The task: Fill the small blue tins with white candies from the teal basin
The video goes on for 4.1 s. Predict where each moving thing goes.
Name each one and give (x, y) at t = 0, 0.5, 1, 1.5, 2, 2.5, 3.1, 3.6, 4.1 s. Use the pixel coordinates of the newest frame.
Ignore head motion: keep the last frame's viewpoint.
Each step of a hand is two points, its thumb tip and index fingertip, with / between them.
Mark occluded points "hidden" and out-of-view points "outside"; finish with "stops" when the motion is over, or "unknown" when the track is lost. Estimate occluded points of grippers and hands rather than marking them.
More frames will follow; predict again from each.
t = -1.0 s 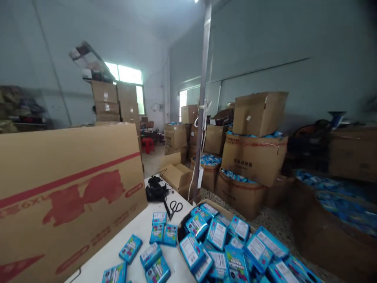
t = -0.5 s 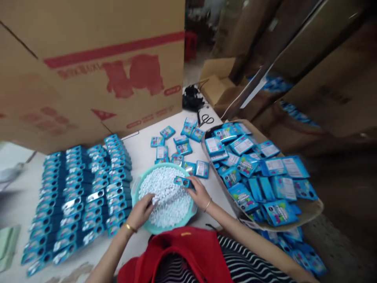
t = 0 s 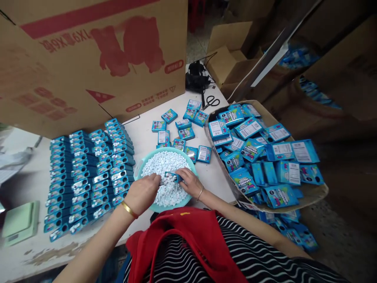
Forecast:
small blue candy tin: (173, 177) (181, 168) (186, 161) (176, 172) (176, 173) (183, 163) (178, 173) (176, 178) (161, 139)
narrow metal scoop: (166, 181) (154, 178) (168, 178) (167, 177) (170, 174) (170, 181) (166, 180) (171, 182) (147, 136)
left hand: (157, 185)/(159, 184) (148, 181)/(150, 181) (169, 181)/(171, 177) (160, 183)/(161, 180) (159, 179)/(163, 176) (170, 185)/(172, 181) (160, 185)/(162, 181) (163, 189)/(164, 187) (141, 143)/(141, 138)
right hand: (181, 180)/(174, 173) (187, 174)/(184, 166) (191, 169)/(192, 161) (185, 177)/(179, 169) (184, 178)/(178, 170) (187, 170)/(188, 162) (187, 178)/(181, 170) (182, 183)/(178, 175) (158, 145)/(159, 133)

